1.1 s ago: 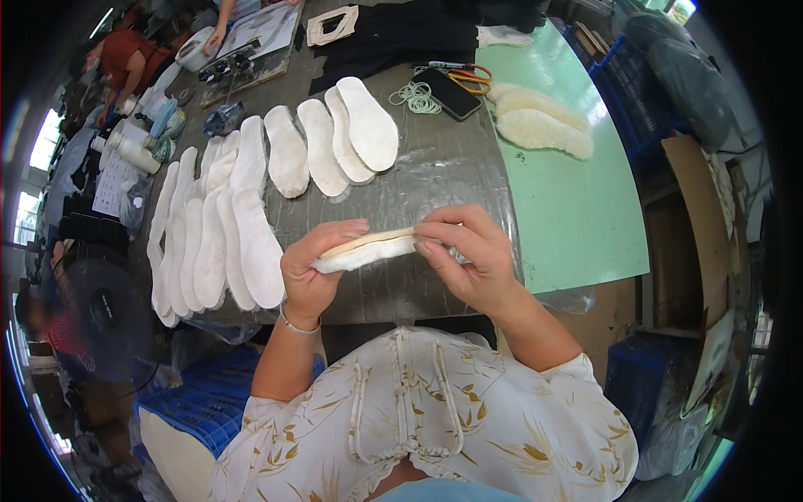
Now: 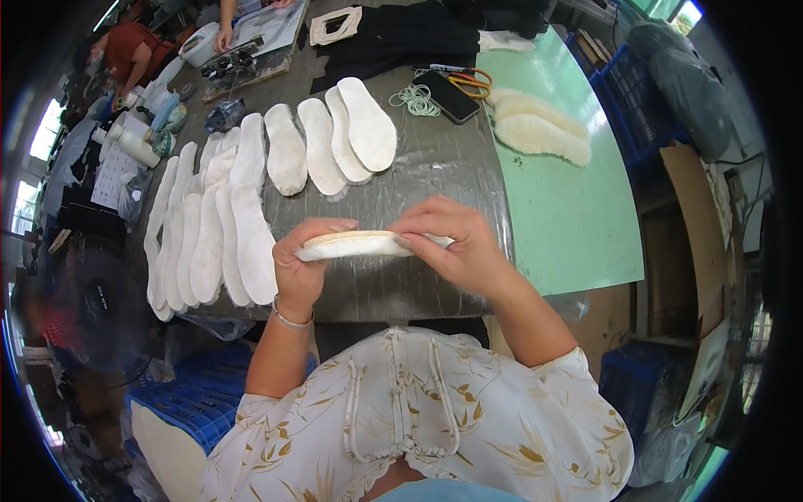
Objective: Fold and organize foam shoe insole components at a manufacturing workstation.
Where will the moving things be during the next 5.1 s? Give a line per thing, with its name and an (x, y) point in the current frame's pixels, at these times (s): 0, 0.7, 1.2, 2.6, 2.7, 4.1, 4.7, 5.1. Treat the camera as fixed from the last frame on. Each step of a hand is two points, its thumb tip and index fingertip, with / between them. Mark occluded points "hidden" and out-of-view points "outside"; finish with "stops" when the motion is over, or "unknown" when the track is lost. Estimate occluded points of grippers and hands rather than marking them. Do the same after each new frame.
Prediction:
fluffy cream fleece insole: (374, 243) (412, 240) (427, 250) (436, 249) (427, 246) (448, 226) (420, 203) (398, 202)
left hand: (337, 248)/(340, 235) (377, 252)/(367, 208) (381, 246)/(383, 220) (364, 255)/(370, 238) (367, 260)/(363, 227) (390, 273)/(392, 250) (387, 260)/(390, 236) (379, 223)/(387, 210)
right hand: (403, 245)/(395, 233) (420, 242)/(421, 235) (412, 245)/(409, 238) (491, 257)/(490, 229) (499, 259)/(496, 234) (491, 220)/(481, 215) (442, 199)/(434, 193) (428, 218)/(417, 203)

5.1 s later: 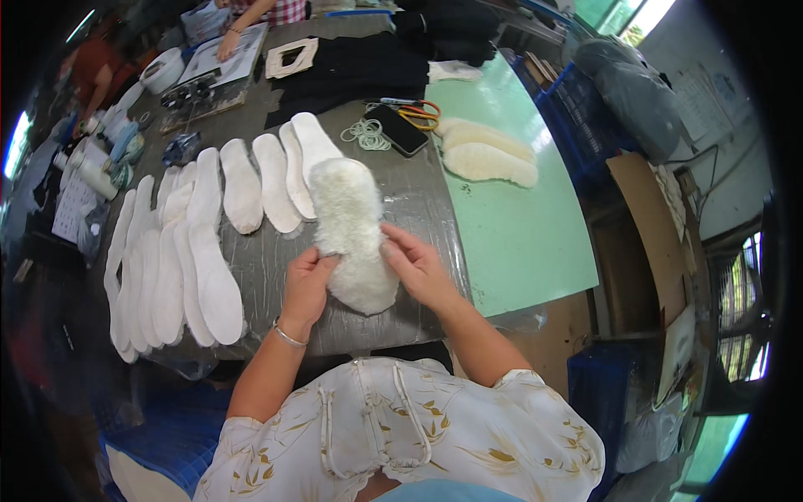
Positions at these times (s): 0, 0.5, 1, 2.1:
fluffy cream fleece insole: (353, 235) (437, 209) (492, 166) (492, 166)
left hand: (336, 257)/(343, 244) (368, 249)/(357, 218) (347, 291)/(339, 268) (349, 301)/(344, 277)
right hand: (383, 250)/(372, 235) (444, 229)/(440, 210) (490, 199)/(484, 200) (483, 208)/(479, 206)

